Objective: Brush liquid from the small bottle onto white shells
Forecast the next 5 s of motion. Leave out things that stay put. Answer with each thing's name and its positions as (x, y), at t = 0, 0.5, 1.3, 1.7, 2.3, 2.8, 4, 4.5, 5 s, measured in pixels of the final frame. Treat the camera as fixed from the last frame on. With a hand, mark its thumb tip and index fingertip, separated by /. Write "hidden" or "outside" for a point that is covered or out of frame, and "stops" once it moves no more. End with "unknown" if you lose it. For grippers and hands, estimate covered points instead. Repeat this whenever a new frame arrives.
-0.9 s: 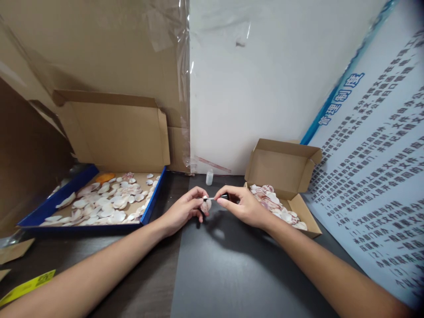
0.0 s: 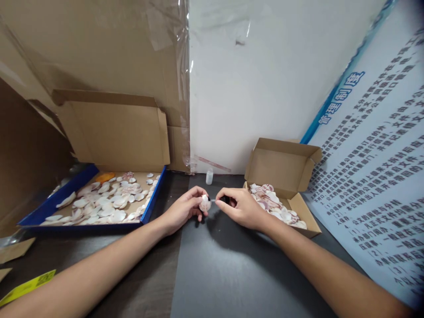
small brush with black cap handle: (219, 201) (219, 198) (218, 198) (221, 201) (218, 203) (221, 202) (220, 198) (216, 209) (217, 204)
right hand: (218, 203)/(216, 204) (218, 203)/(216, 204) (218, 201)/(216, 204) (219, 202)/(218, 205) (218, 206)/(216, 207) (219, 203)/(218, 206) (219, 202)/(217, 204) (214, 212)/(211, 214) (215, 208)/(212, 210)

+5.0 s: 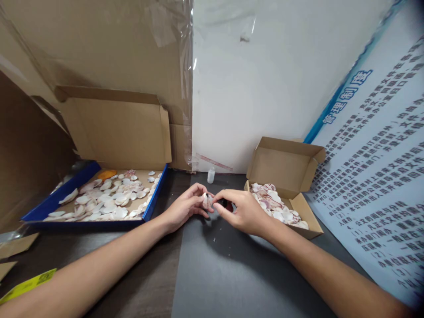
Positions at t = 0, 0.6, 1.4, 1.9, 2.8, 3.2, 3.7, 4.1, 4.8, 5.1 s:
right hand: (217, 206)/(214, 208) (217, 207)/(214, 209) (219, 203)/(216, 205) (217, 205)/(214, 204) (217, 205)/(213, 205) (218, 201)/(217, 205) (218, 200)/(215, 199) (218, 199)/(218, 200) (217, 200)/(215, 202) (217, 200)/(215, 202)

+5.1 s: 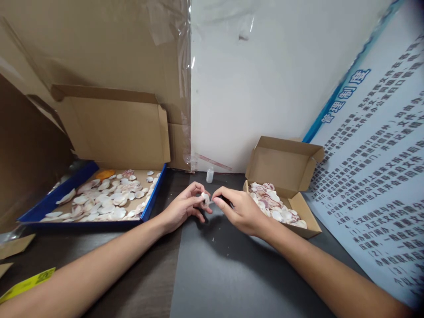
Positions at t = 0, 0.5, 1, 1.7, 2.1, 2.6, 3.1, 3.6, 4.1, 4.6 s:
small brush with black cap handle: (217, 200) (217, 195) (217, 207) (216, 197) (218, 203) (217, 201) (215, 209) (215, 207) (216, 202) (220, 201)
right hand: (216, 200)/(213, 202) (217, 198)/(215, 199) (213, 206)/(211, 209) (213, 202)/(212, 203) (213, 203)/(213, 205) (212, 206)/(211, 205) (210, 211)/(209, 213) (211, 211)/(208, 210) (213, 203)/(211, 204) (216, 201)/(216, 204)

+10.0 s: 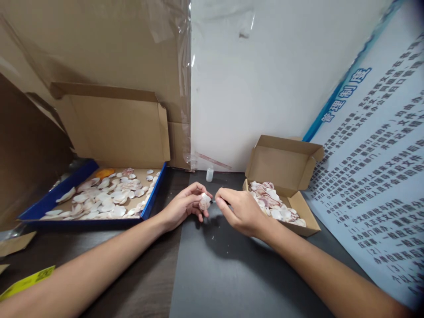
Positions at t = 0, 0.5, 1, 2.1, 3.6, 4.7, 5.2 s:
right hand: (217, 200)/(218, 207) (215, 201)/(213, 205) (217, 200)/(216, 206) (213, 208)/(208, 211) (217, 200)/(213, 203) (218, 199)/(217, 206) (216, 201)/(214, 204)

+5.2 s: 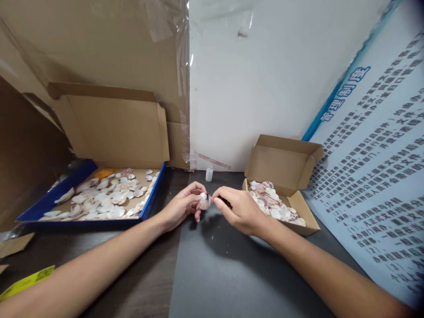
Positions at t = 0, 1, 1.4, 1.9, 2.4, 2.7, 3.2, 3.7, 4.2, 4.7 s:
white scallop shell: (204, 201) (204, 201) (204, 201) (207, 203) (214, 208) (211, 204) (210, 209) (206, 206) (262, 190) hidden
small brush with black cap handle: (219, 200) (221, 201) (221, 201) (218, 198) (226, 196) (224, 196) (223, 212) (217, 225) (218, 232) (217, 233)
left hand: (206, 196)/(204, 194) (205, 196)/(204, 194) (205, 196)/(203, 194) (205, 195)/(203, 194) (209, 216)/(211, 212) (210, 200)/(207, 206) (210, 200)/(204, 209) (206, 195)/(201, 204) (264, 192)/(260, 197) (261, 194)/(255, 192)
right hand: (216, 201)/(213, 204) (217, 200)/(217, 208) (218, 200)/(219, 209) (214, 201)/(214, 203) (222, 193)/(225, 201) (222, 202)/(223, 194) (220, 217)/(222, 212) (215, 230)/(216, 226) (215, 237)/(211, 231) (218, 234)/(211, 232)

